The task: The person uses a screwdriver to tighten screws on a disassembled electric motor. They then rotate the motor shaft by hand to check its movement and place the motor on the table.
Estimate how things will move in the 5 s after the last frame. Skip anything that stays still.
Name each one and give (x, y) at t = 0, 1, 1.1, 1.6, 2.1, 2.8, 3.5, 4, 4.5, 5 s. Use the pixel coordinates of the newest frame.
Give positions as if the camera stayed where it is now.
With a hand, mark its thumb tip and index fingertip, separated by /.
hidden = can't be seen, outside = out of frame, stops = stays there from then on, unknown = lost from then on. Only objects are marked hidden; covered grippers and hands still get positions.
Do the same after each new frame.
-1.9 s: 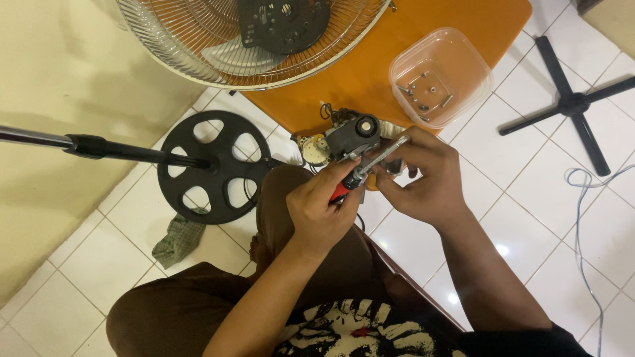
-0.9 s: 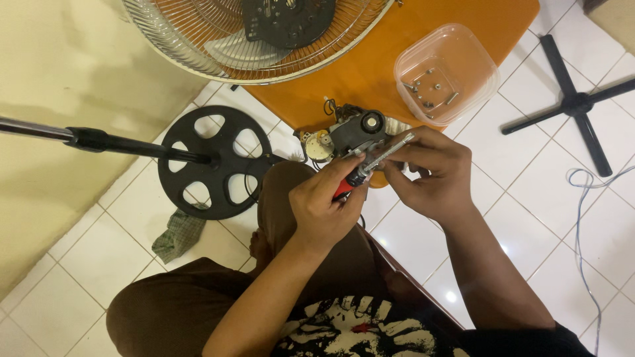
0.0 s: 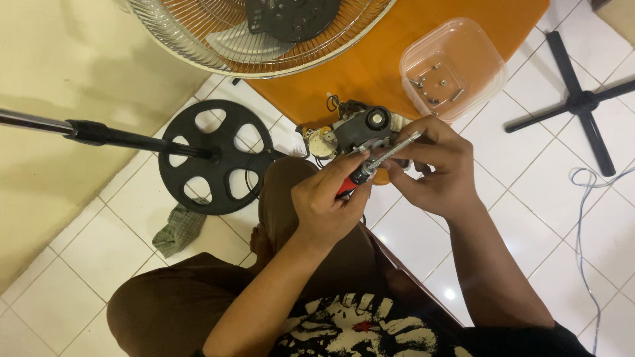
red and black screwdriver: (365, 171) (364, 171) (365, 171) (362, 171) (363, 173) (364, 179) (349, 206) (342, 186) (335, 192) (350, 179)
left hand: (370, 172)/(364, 150) (368, 172)/(363, 151) (367, 172)/(363, 152) (367, 173)/(361, 152) (364, 176)/(361, 153) (362, 181)/(362, 158) (326, 235)/(332, 203) (323, 209)/(318, 151) (326, 223)/(343, 179) (328, 217)/(351, 166)
right hand: (388, 164)/(385, 151) (386, 165)/(381, 144) (387, 165)/(380, 146) (379, 164)/(379, 154) (382, 168)/(380, 152) (373, 162)/(381, 145) (378, 162)/(386, 149) (376, 163)/(384, 149) (374, 162)/(388, 146) (370, 164)/(383, 148)

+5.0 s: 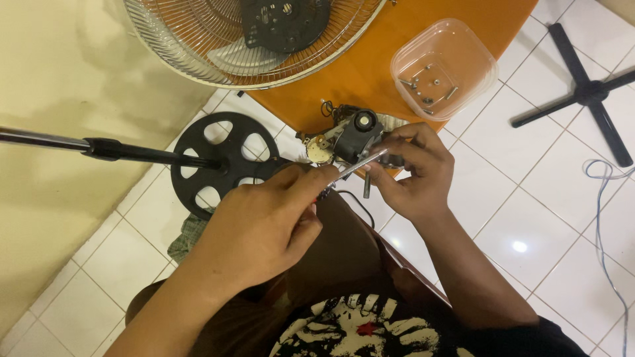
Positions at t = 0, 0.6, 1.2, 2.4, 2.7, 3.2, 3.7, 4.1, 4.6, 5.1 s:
red and black screwdriver: (336, 179) (350, 170) hidden hidden hidden (361, 144) (357, 128) (357, 126) (355, 121) (361, 114)
electric fan motor with black gearbox: (366, 144) (370, 143) (368, 142) (392, 126) (408, 164) (388, 150) (375, 148) (377, 147) (387, 150) (380, 151)
left hand: (317, 218)/(337, 167) (335, 198)/(346, 177) (345, 193)/(347, 176) (351, 186)/(351, 171) (363, 173)/(394, 120) (367, 155)/(389, 107) (364, 146)/(367, 101) (368, 140)/(375, 96) (349, 145)/(369, 74) (383, 131)/(365, 77)
right hand: (363, 164)/(375, 148) (372, 162)/(380, 149) (376, 163)/(378, 149) (368, 166)/(381, 152) (376, 168)/(386, 147) (374, 159)/(387, 137) (370, 164)/(387, 138) (368, 165)/(377, 142) (376, 162)/(379, 141) (370, 161)/(378, 141)

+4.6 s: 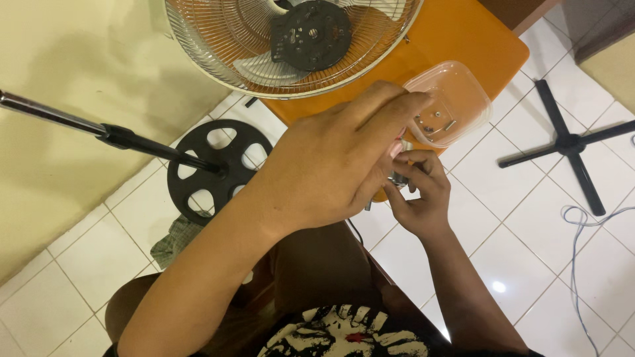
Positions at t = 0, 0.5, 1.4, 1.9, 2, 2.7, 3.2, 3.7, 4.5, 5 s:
electric fan motor with black gearbox: (396, 173) (389, 173) (380, 161) (388, 171) (392, 170) (399, 174) (402, 174) (389, 167) (396, 173) (404, 178)
left hand: (388, 157)/(419, 99) (417, 148)/(406, 102) (371, 131)/(434, 78) (410, 144)/(419, 89) (400, 146)/(427, 94) (406, 161)/(418, 109) (415, 161)/(432, 133) (416, 128)/(388, 92) (429, 147)/(413, 99) (434, 142)/(431, 109)

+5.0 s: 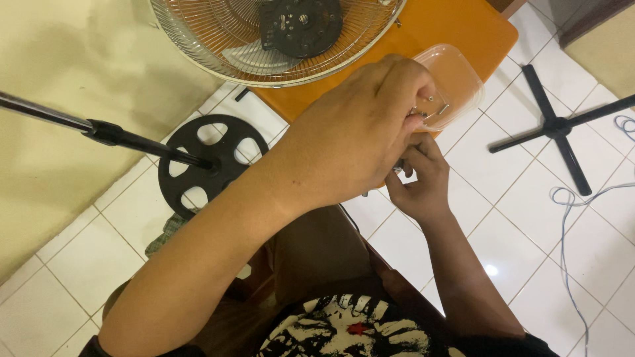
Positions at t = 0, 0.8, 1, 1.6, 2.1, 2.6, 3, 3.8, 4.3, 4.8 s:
red and black screwdriver: hidden hidden hidden hidden (403, 108) (407, 103) (411, 100) (411, 102) (396, 136) (406, 109)
electric fan motor with black gearbox: (400, 166) (398, 165) (397, 165) (397, 164) (393, 160) (395, 163) (397, 166) (384, 157) (376, 151) (397, 164)
left hand: (431, 121)/(429, 87) (420, 124)/(417, 94) (407, 137)/(416, 104) (440, 120)/(395, 77) (410, 118)/(405, 70) (417, 155)/(437, 116) (416, 120)/(415, 79) (435, 153)/(452, 110) (433, 142)/(444, 112) (424, 119)/(437, 80)

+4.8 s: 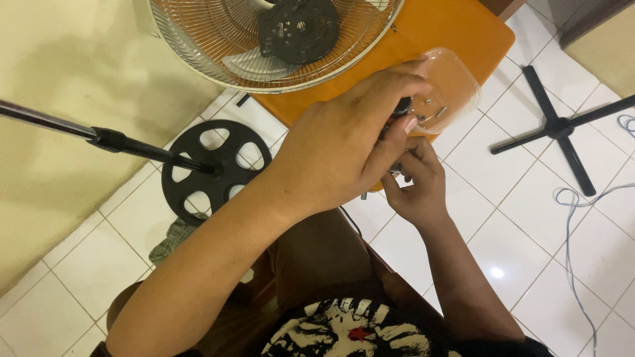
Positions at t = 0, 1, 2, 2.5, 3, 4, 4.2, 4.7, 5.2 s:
red and black screwdriver: (398, 113) (400, 104) (397, 127) (402, 116) (397, 118) (412, 135) (413, 135) (410, 140) (408, 151)
left hand: (416, 122)/(426, 85) (427, 139)/(439, 108) (422, 146)/(425, 93) (404, 131)/(416, 82) (420, 124)/(416, 85) (417, 139)/(435, 112) (415, 146)/(429, 120) (414, 148)/(434, 130) (410, 160)/(426, 148)

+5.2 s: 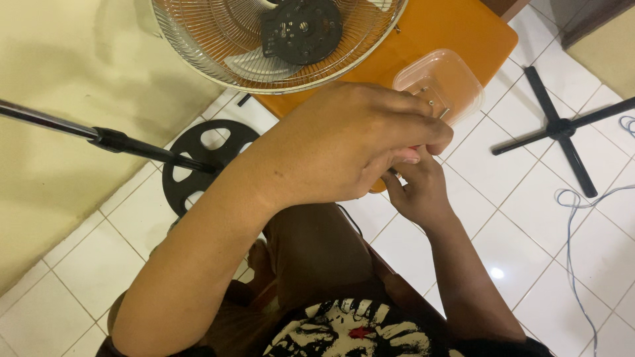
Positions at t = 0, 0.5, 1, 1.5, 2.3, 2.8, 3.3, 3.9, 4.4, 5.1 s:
red and black screwdriver: (412, 149) (401, 123) (386, 115) (399, 125) (377, 120) (366, 118) (360, 120) (345, 151) (337, 220) (358, 244)
electric fan motor with black gearbox: (393, 172) (387, 163) (372, 143) (379, 162) (375, 152) stops
left hand: (414, 158)/(430, 146) (410, 131)/(423, 100) (414, 128)/(406, 71) (386, 150)/(394, 110) (387, 144)/(377, 123) (387, 141)/(379, 110) (389, 141)/(379, 110) (344, 146)/(363, 136) (315, 243)/(300, 220) (373, 253)/(383, 233)
right hand: (383, 172)/(380, 162) (376, 169)/(378, 149) (384, 158)/(382, 147) (387, 151)/(388, 147) (387, 142)/(391, 137) (391, 138)/(395, 134) (396, 134)/(401, 132) (405, 154)/(408, 149) (404, 198)/(401, 189) (405, 224)/(396, 202)

